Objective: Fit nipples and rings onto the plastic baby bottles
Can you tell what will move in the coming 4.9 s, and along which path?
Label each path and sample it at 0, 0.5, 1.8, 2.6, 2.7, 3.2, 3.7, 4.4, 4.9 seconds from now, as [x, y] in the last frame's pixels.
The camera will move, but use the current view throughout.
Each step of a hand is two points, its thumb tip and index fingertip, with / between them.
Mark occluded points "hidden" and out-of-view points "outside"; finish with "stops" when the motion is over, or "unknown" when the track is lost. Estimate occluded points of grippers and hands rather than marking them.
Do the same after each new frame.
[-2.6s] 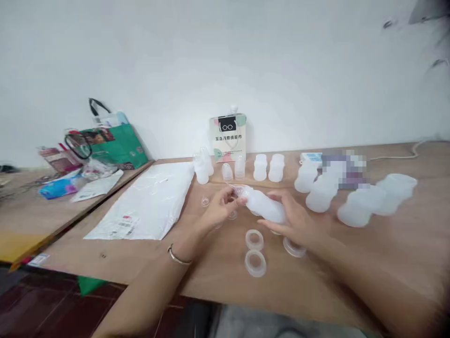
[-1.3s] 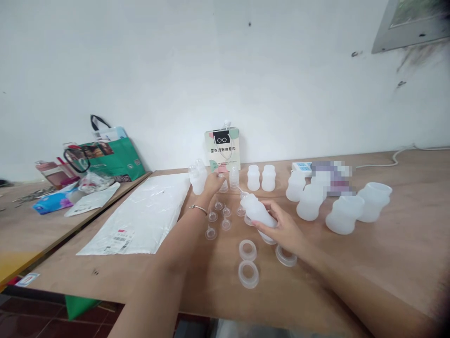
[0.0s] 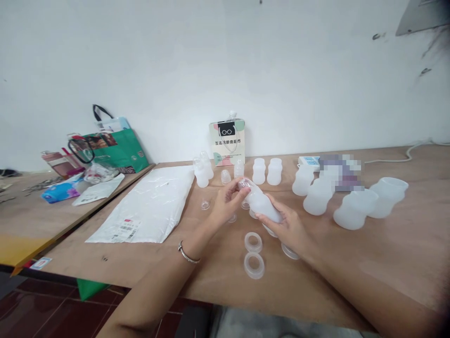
frosted plastic baby bottle: [262, 204] [216, 174] [196, 184] stops
translucent screw ring: [254, 213] [254, 213] [255, 212] [264, 202] [263, 204] [264, 203] [257, 207] stops
clear silicone nipple: [231, 218] [231, 218] hidden hidden hidden [237, 201] [251, 196] [255, 207] [253, 209]
clear bottle cap: [245, 185] [200, 160] [191, 170] stops
left hand: [248, 186]/[251, 182] [220, 175]/[196, 152] [243, 218]/[241, 217] [236, 218]/[235, 218] [235, 218]/[234, 218] [235, 203]/[243, 201] [246, 203]/[248, 199] [259, 220]/[260, 210] [259, 221]/[255, 205]
right hand: [258, 213]/[259, 194] [259, 209]/[269, 187] [256, 219]/[253, 213] [270, 201]/[261, 199] [269, 202]/[260, 200] [269, 201]/[262, 197] [263, 206]/[256, 203] [267, 203]/[256, 203] [260, 213]/[261, 209]

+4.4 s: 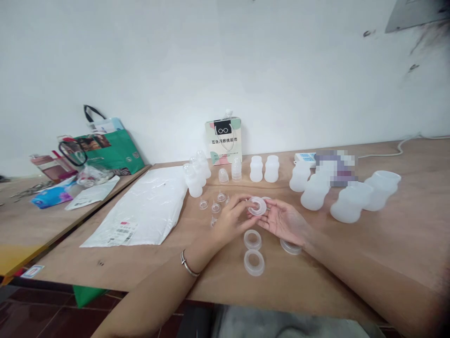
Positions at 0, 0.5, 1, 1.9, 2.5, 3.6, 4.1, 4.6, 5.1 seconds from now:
frosted plastic baby bottle: [315, 191] [315, 191] [315, 191] [315, 191] [315, 191] [274, 203] [263, 209] [259, 211] [259, 213]
translucent screw ring: [257, 206] [256, 207] [254, 214] [248, 207] [250, 209] [246, 199] [247, 204] [244, 207] [243, 204]
clear silicone nipple: [253, 205] [251, 207] [254, 214] [252, 205] [249, 208] [240, 197] [241, 201] [238, 206] [237, 202]
left hand: [258, 217]/[258, 207] [258, 218]/[254, 203] [261, 223]/[256, 207] [252, 217]/[247, 201] [252, 220]/[249, 207] [249, 206]/[244, 199] [254, 212]/[250, 202] [253, 211]/[247, 220] unknown
right hand: [265, 200]/[254, 201] [259, 211]/[259, 207] [257, 217]/[260, 213] [261, 204]/[260, 208] [277, 193]/[276, 184] [268, 207]/[264, 194] [255, 221]/[257, 203] [255, 221]/[255, 206] [253, 226]/[252, 202]

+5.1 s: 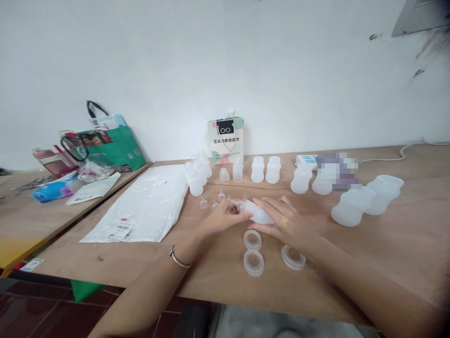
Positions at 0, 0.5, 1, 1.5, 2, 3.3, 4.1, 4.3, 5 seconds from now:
frosted plastic baby bottle: [259, 213] [258, 207] [262, 200] [263, 200] [266, 200] [265, 203] [263, 210] [265, 221] [265, 221]
translucent screw ring: [243, 204] [242, 201] [240, 193] [241, 195] [244, 193] [244, 196] [246, 197] [249, 200] [250, 198]
clear silicone nipple: [238, 202] [236, 198] [233, 190] [234, 192] [236, 192] [237, 193] [240, 193] [243, 194] [244, 189]
right hand: [254, 226]/[253, 202] [250, 221]/[256, 194] [269, 196]/[264, 198] [266, 213]/[269, 195] [273, 198]/[272, 199] [263, 214]/[269, 193] [257, 219]/[255, 202] [258, 221]/[257, 223] [263, 218]/[254, 219]

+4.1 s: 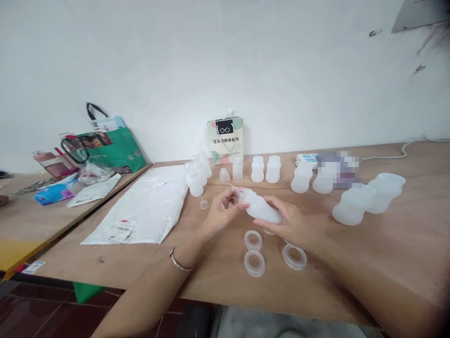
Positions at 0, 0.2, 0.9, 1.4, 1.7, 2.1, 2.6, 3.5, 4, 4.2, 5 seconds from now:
frosted plastic baby bottle: [263, 210] [265, 222] [264, 222] [263, 211] [263, 212] [261, 212] [264, 211] [226, 186] [187, 196] stops
translucent screw ring: [246, 197] [250, 200] [250, 198] [262, 190] [261, 192] [255, 193] [256, 192] [216, 170] [181, 185] stops
translucent screw ring: [270, 229] [270, 229] [270, 229] [270, 229] [270, 229] [270, 229] [270, 229] [270, 229] [270, 229] [270, 229] [271, 201]
clear silicone nipple: [240, 193] [243, 195] [244, 189] [261, 180] [259, 183] [253, 184] hidden hidden hidden hidden hidden
clear bottle cap: [224, 174] [224, 174] [224, 174] [224, 170] [220, 159] [249, 176] [252, 184] [210, 163] [178, 180] stops
left hand: [247, 203]/[247, 194] [248, 204]/[250, 199] [233, 196]/[245, 185] [229, 176]/[223, 169] [229, 161]/[222, 159] [253, 184]/[251, 170] [255, 195]/[252, 177] [226, 183]/[214, 156] [189, 189]/[175, 174] [191, 189]/[170, 171] [246, 204]/[246, 205]
right hand: [257, 220]/[256, 203] [259, 221]/[258, 223] [263, 219]/[254, 219] [262, 214]/[257, 201] [260, 217]/[256, 197] [258, 219]/[253, 198] [261, 219]/[253, 204] [260, 212]/[261, 188] [268, 198]/[268, 190] [269, 198]/[269, 193] [271, 196]/[266, 195]

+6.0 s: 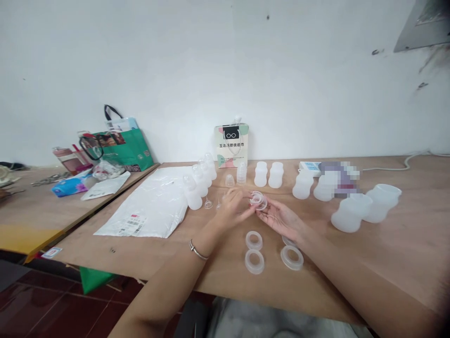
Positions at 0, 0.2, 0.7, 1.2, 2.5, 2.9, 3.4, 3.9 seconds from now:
clear silicone nipple: [255, 198] [255, 201] [259, 204] [257, 201] [258, 208] [260, 199] [251, 200] [254, 196]
left hand: [255, 206]/[253, 199] [256, 207]/[254, 202] [263, 219]/[262, 205] [261, 212]/[257, 198] [260, 214]/[258, 204] [257, 211]/[254, 199] [256, 210]/[254, 198] [260, 205]/[254, 193]
right hand: [263, 198]/[256, 195] [262, 201]/[255, 198] [264, 199]/[259, 199] [261, 206]/[261, 201] [261, 209]/[261, 207] [266, 198]/[264, 200] [290, 185]/[310, 172] unknown

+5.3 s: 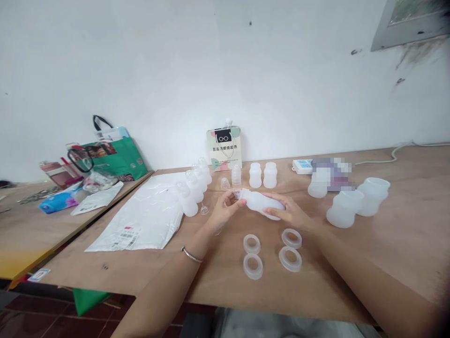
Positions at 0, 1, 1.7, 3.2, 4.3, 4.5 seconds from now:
clear silicone nipple: [237, 194] [235, 193] [237, 193] [236, 189] [239, 184] [241, 181]
left hand: [247, 200]/[247, 192] [243, 198]/[243, 194] [242, 196]/[245, 190] [240, 197]/[245, 184] [236, 190]/[235, 179] [235, 189]/[235, 180]
right hand: [263, 209]/[256, 195] [261, 210]/[255, 194] [259, 210]/[254, 200] [261, 204]/[251, 206] [263, 202]/[253, 197] [263, 201]/[254, 198]

